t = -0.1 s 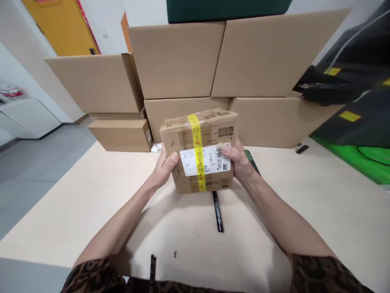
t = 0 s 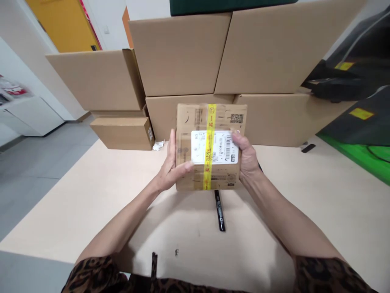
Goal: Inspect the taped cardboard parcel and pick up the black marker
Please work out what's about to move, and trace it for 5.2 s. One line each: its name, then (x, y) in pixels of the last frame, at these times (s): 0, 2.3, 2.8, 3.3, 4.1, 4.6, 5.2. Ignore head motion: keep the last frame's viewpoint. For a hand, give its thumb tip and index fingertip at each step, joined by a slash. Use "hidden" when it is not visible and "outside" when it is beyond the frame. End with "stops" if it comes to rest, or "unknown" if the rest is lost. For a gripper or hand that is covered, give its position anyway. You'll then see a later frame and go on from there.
cardboard parcel with yellow tape: (210, 147) (196, 151) (193, 114) (180, 124) (200, 153) (205, 152) (202, 161)
right hand: (226, 132)/(219, 133) (195, 173)/(181, 170) (226, 142)/(215, 123) (204, 174)/(213, 122) (214, 175)/(214, 128) (208, 176)/(241, 126) (208, 183)/(220, 156)

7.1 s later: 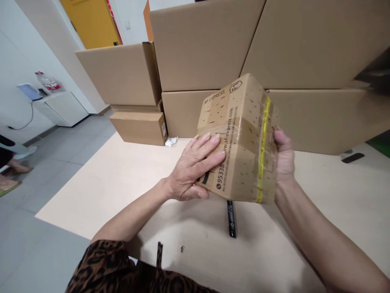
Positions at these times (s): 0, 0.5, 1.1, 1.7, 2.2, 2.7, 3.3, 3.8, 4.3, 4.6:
cardboard parcel with yellow tape: (239, 140) (234, 172) (224, 144) (249, 127) (229, 131) (236, 130) (235, 130) (230, 133) (221, 137) (229, 129)
left hand: (200, 207)/(220, 155) (203, 195)/(200, 146) (166, 142)/(194, 121) (211, 171)/(209, 143) (204, 152)/(205, 132) (188, 138)/(193, 126) (190, 142)/(193, 124) (192, 144)/(179, 125) unknown

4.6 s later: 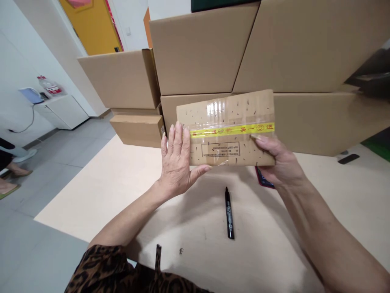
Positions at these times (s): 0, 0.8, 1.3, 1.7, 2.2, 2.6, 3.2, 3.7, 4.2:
cardboard parcel with yellow tape: (225, 131) (208, 142) (223, 131) (218, 134) (211, 138) (211, 138) (219, 130) (220, 144) (210, 161)
left hand: (215, 172)/(192, 128) (200, 168)/(223, 153) (209, 173)/(181, 124) (214, 179)/(195, 131) (213, 179)/(218, 145) (201, 166)/(223, 150) (186, 158)/(184, 132) (202, 181)/(199, 155) (220, 190)/(194, 140)
right hand: (251, 138)/(252, 131) (228, 149)/(235, 136) (245, 140)/(252, 132) (242, 143)/(250, 132) (234, 146)/(240, 135) (233, 146)/(239, 136) (247, 133)/(234, 134) (263, 123)/(239, 132) (206, 180)/(218, 138)

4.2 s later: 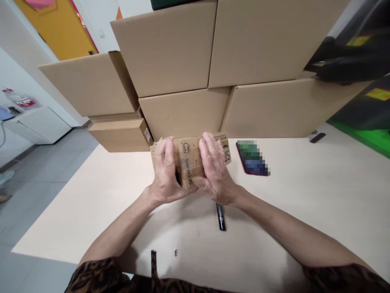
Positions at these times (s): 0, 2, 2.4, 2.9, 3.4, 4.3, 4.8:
cardboard parcel with yellow tape: (191, 160) (203, 146) (207, 147) (191, 132) (192, 128) (201, 142) (191, 147)
left hand: (205, 187)/(169, 142) (176, 161)/(183, 141) (166, 151)/(146, 119) (161, 139)/(156, 122) unknown
right hand: (191, 179)/(197, 136) (215, 163)/(237, 103) (227, 139)/(231, 120) (214, 144)/(216, 122) (221, 127)/(214, 129) (220, 138)/(230, 119) (208, 178)/(230, 113)

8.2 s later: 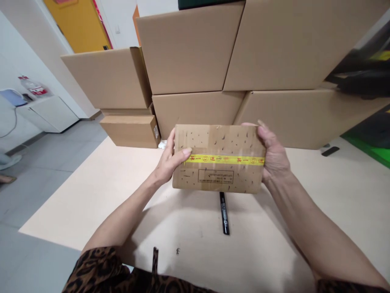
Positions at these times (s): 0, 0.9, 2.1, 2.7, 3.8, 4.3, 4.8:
cardboard parcel with yellow tape: (219, 158) (218, 137) (213, 140) (216, 134) (204, 141) (205, 139) (204, 134)
left hand: (190, 150)/(182, 126) (194, 150)/(195, 148) (186, 150)/(172, 128) (212, 169)/(183, 123) (195, 149)/(178, 134) (194, 147)/(186, 137) (194, 151)/(174, 136)
right hand: (256, 131)/(243, 127) (246, 131)/(262, 114) (236, 130)/(220, 136) (237, 139)/(217, 142) (228, 140)/(218, 140) (223, 143)/(218, 140) (211, 159)/(224, 122)

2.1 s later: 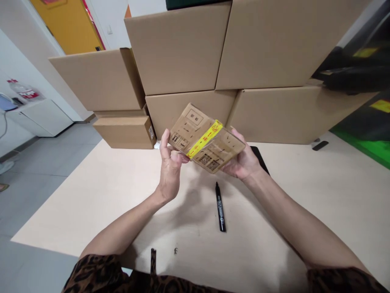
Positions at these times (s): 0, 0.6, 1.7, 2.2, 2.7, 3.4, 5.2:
cardboard parcel with yellow tape: (206, 139) (209, 134) (198, 140) (199, 139) (197, 134) (197, 128) (207, 148)
left hand: (179, 150)/(166, 129) (204, 168)/(175, 123) (188, 149)/(172, 134) (188, 147)/(180, 137) (187, 151)/(168, 136) (189, 158)/(162, 131) (188, 183)/(172, 119)
right hand: (229, 128)/(214, 135) (230, 137)/(211, 141) (222, 138)/(212, 139) (216, 142)/(212, 139) (205, 158)/(217, 121) (206, 155)/(226, 121) unknown

